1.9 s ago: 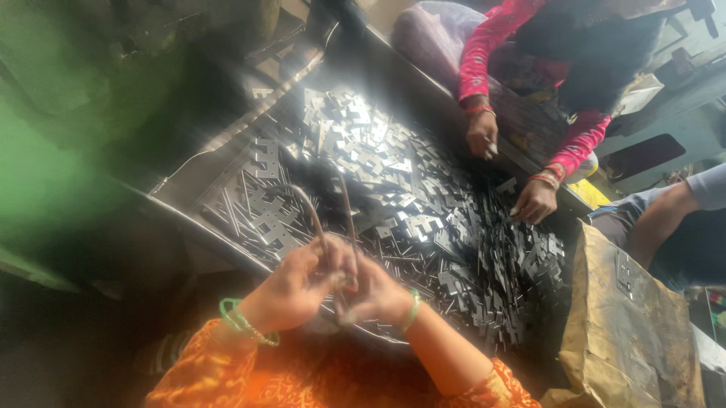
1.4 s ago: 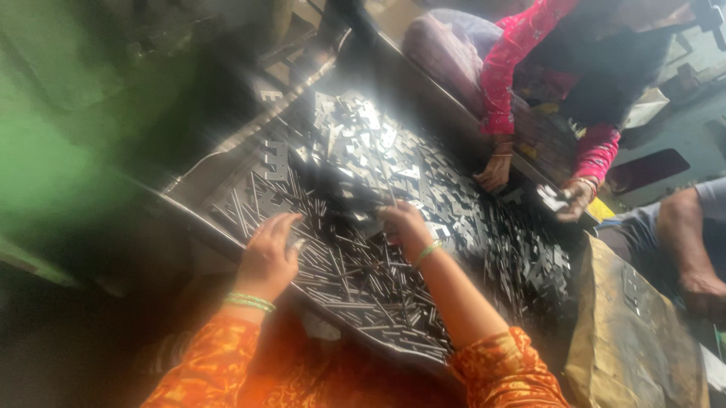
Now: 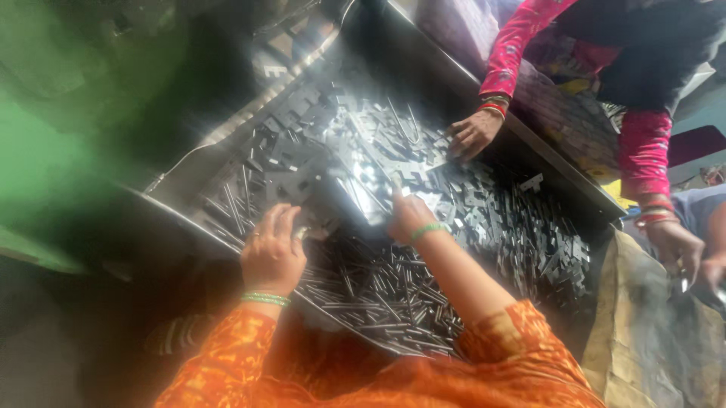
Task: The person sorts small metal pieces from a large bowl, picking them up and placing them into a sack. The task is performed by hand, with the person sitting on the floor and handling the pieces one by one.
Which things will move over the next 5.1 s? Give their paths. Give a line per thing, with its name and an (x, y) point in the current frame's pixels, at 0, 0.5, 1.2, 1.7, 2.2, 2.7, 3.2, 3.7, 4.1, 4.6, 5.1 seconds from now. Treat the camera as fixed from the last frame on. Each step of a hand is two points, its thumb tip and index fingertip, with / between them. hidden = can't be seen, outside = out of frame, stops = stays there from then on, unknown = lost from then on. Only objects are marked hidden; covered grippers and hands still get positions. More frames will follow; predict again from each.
U-shaped metal rod tool: (363, 181) (395, 317) (360, 217) (403, 285) (527, 256) (504, 261) (476, 320) (352, 244) hidden hidden hidden
left hand: (295, 235)/(295, 204) (285, 236)/(292, 205) (282, 230)/(274, 197) (278, 221)/(269, 198) (276, 226)/(263, 205) (279, 225)/(266, 211) (288, 225)/(284, 205) (393, 316)/(395, 288) (374, 314)/(375, 272) (344, 275)/(352, 266) (370, 272)/(363, 266)
right hand: (383, 220)/(398, 177) (442, 362)/(429, 313) (386, 253)/(386, 238) (435, 346)/(441, 298) (517, 278)/(535, 283) (498, 299)/(521, 284) (485, 377)/(509, 342) (358, 290)/(375, 238) (340, 305)/(338, 253) (462, 338)/(479, 313) (447, 270)/(451, 259)

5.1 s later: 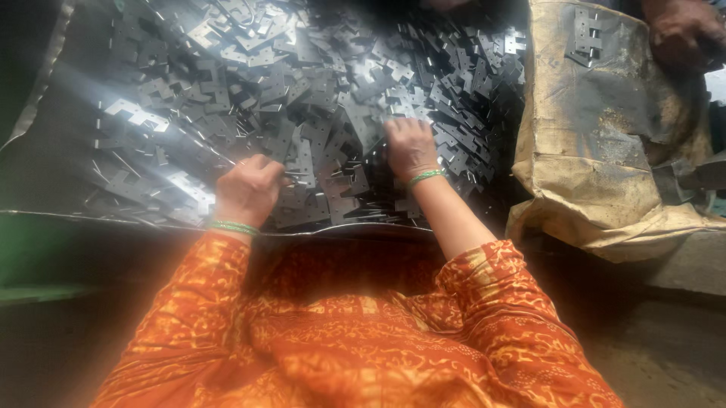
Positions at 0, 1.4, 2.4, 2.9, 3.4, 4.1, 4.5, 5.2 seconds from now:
notched metal hinge plate: hidden hidden (455, 169) (622, 147) (622, 147) hidden hidden hidden
notched metal hinge plate: hidden (371, 131) (418, 186) (638, 151) (638, 151) hidden hidden hidden
notched metal hinge plate: hidden hidden hidden hidden hidden (469, 197) (447, 199) (431, 201)
notched metal hinge plate: hidden hidden hidden hidden (293, 160) (341, 171) (360, 180) (282, 164)
left hand: (288, 181)/(275, 179) (362, 119)/(365, 127) (418, 203)/(410, 169) (347, 191)/(348, 187) (291, 152)/(285, 123) (346, 173)/(346, 169) (364, 186)/(361, 179) (273, 142)/(281, 138)
right hand: (390, 138)/(386, 124) (421, 212)/(424, 205) (466, 188)/(463, 163) (542, 162)/(555, 151) (448, 195)/(453, 189) (489, 188)/(485, 183) (473, 188)/(472, 184) (435, 208)/(440, 177)

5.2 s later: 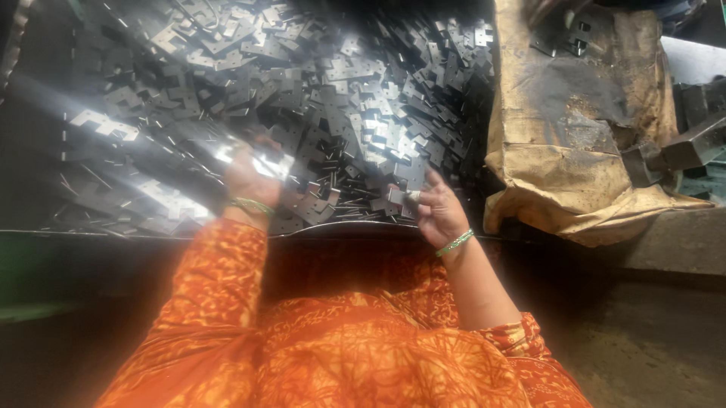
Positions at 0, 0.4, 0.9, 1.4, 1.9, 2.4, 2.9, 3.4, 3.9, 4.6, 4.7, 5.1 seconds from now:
notched metal hinge plate: (406, 187) (346, 180) (521, 148) (564, 125) (564, 125) (564, 125) hidden hidden hidden hidden hidden hidden
notched metal hinge plate: (256, 160) (329, 176) (528, 154) (576, 128) (576, 128) (576, 128) hidden hidden hidden hidden hidden hidden
notched metal hinge plate: hidden hidden hidden hidden (383, 139) (406, 182) (395, 195) (405, 180) (366, 182) (561, 115) stops
notched metal hinge plate: hidden hidden hidden (329, 188) (289, 151) (230, 126) (336, 179) (237, 159) (351, 181) (573, 118) stops
notched metal hinge plate: hidden hidden hidden hidden hidden hidden hidden hidden hidden hidden (283, 167) (235, 134)
left hand: (245, 138)/(254, 133) (319, 163)/(344, 163) (332, 207)/(334, 185) (320, 184)/(319, 175) (287, 158)/(287, 150) (229, 118)/(225, 100) (338, 181)/(338, 179) (229, 138)/(234, 126) (358, 188)/(353, 174) (305, 188)/(299, 173) (299, 175)/(299, 164) (240, 124)/(247, 123)
right hand: (411, 194)/(414, 164) (350, 205)/(336, 172) (524, 149)/(523, 139) (412, 138)/(417, 114) (382, 140)/(379, 131) (399, 188)/(407, 170) (394, 195)/(393, 180) (420, 158)/(422, 148) (371, 203)/(362, 173) (409, 144)/(420, 123) (379, 157)/(399, 134) (398, 159)/(400, 146)

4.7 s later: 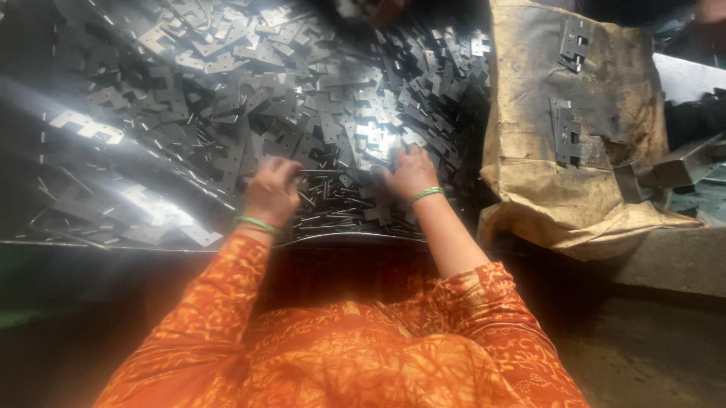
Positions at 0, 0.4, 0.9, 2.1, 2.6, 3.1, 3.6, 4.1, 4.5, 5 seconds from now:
notched metal hinge plate: hidden (403, 169) (409, 195) (462, 145) (588, 109) hidden hidden hidden hidden hidden
notched metal hinge plate: (284, 172) (237, 138) (312, 198) (469, 150) (600, 115) hidden hidden hidden hidden hidden
notched metal hinge plate: hidden hidden hidden hidden hidden (391, 181) (364, 195) (431, 182) (433, 188) (363, 197)
notched metal hinge plate: hidden hidden hidden hidden hidden (366, 169) (342, 206) (346, 189) (339, 177) (350, 194)
left hand: (300, 181)/(300, 169) (242, 128)/(248, 127) (314, 199)/(315, 195) (296, 153)/(294, 106) (288, 158)/(292, 133) (363, 168)/(372, 167) (342, 170)/(357, 175) (343, 192)/(339, 185) (333, 181)/(338, 178) (345, 172)/(366, 171)
right hand: (379, 164)/(400, 142) (398, 168)/(401, 155) (416, 189)/(405, 179) (465, 158)/(475, 130) (594, 128)/(607, 99) (397, 195)/(384, 162) (369, 191)/(361, 179) (431, 179)/(438, 162) (434, 192)/(442, 176) (372, 210)/(372, 176)

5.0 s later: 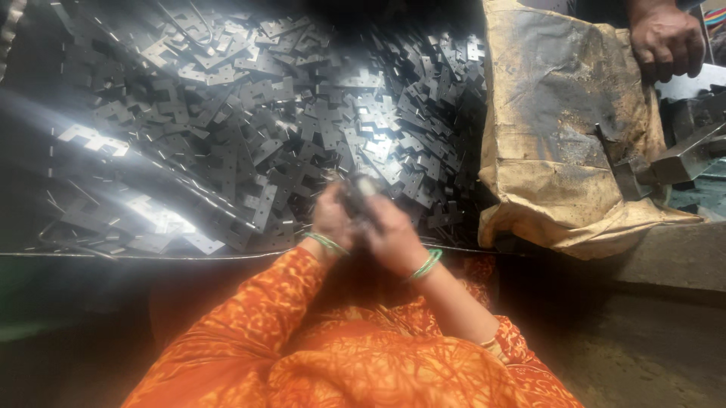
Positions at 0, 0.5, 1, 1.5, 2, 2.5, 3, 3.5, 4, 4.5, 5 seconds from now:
notched metal hinge plate: (361, 202) (602, 103) (564, 119) (564, 119) (564, 119) hidden hidden hidden hidden hidden hidden
notched metal hinge plate: (348, 199) (611, 109) (579, 122) (579, 122) (579, 122) hidden hidden hidden hidden hidden hidden
notched metal hinge plate: hidden hidden (297, 199) (286, 161) (309, 183) (239, 176) (332, 179) (567, 101) (562, 122) stops
notched metal hinge plate: hidden hidden hidden (542, 137) (369, 153) (381, 163) (350, 185) (559, 100) (550, 120) stops
notched metal hinge plate: hidden hidden hidden hidden hidden hidden hidden hidden (265, 129) (309, 160) (301, 154)
notched metal hinge plate: hidden hidden hidden hidden hidden hidden hidden hidden hidden (392, 171) (410, 161)
left hand: (343, 178)/(363, 176) (291, 176)/(298, 152) (277, 179)/(286, 171) (259, 180)/(258, 173) (331, 193)/(330, 178) (277, 183)/(269, 170) (358, 207)/(354, 174) (300, 169)/(291, 153) (259, 129)/(276, 130) (323, 156)/(322, 155) (315, 163)/(323, 150)
right hand: (370, 214)/(369, 181) (596, 123)/(607, 99) (614, 153)/(623, 143) (532, 137)/(536, 123) (357, 165)/(365, 145) (392, 163)/(387, 148) (379, 192)/(374, 169) (582, 112)/(585, 103) (350, 172)/(349, 143) (409, 180)/(403, 165) (423, 170)/(420, 158)

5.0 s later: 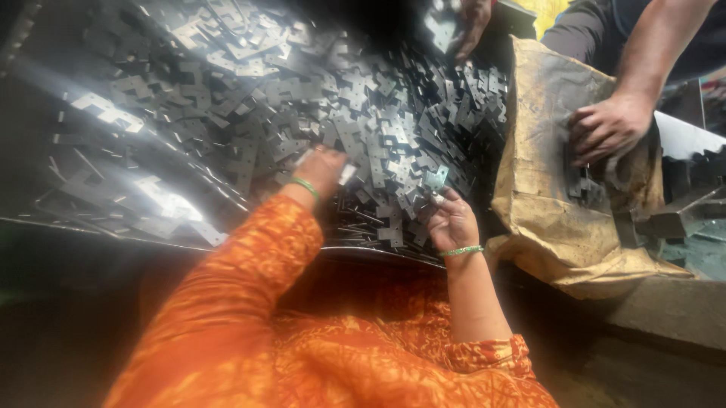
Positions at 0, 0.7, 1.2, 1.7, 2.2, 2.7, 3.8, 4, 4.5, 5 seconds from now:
notched metal hinge plate: (329, 165) (314, 142) (380, 224) (606, 180) (580, 182) (580, 182) hidden hidden hidden hidden
notched metal hinge plate: (432, 189) (420, 198) (391, 221) (599, 176) (571, 178) (571, 178) hidden hidden hidden hidden
notched metal hinge plate: hidden hidden hidden hidden (303, 146) (345, 192) (560, 174) (578, 182) (578, 189) (578, 189)
notched metal hinge plate: hidden hidden hidden hidden hidden (435, 198) (553, 169) (570, 177) (569, 186) (569, 186)
notched metal hinge plate: hidden hidden hidden hidden hidden hidden hidden hidden (319, 161) (350, 184)
notched metal hinge plate: hidden hidden hidden hidden hidden hidden hidden hidden (410, 193) (445, 216)
left hand: (335, 176)/(344, 164) (326, 145)/(333, 131) (380, 206)/(384, 209) (293, 212)/(291, 178) (296, 152)/(303, 147) (336, 191)/(341, 189) (307, 216)/(317, 208) (311, 214)/(316, 206) (328, 180)/(340, 180) (336, 185)/(344, 179)
right hand: (438, 200)/(437, 188) (423, 210)/(426, 184) (394, 231)/(390, 199) (594, 180)/(607, 167) (436, 219)/(422, 193) (437, 207)/(434, 194) (547, 194)/(557, 175) (580, 190)/(589, 169) (419, 210)/(406, 187) (449, 219)/(445, 205)

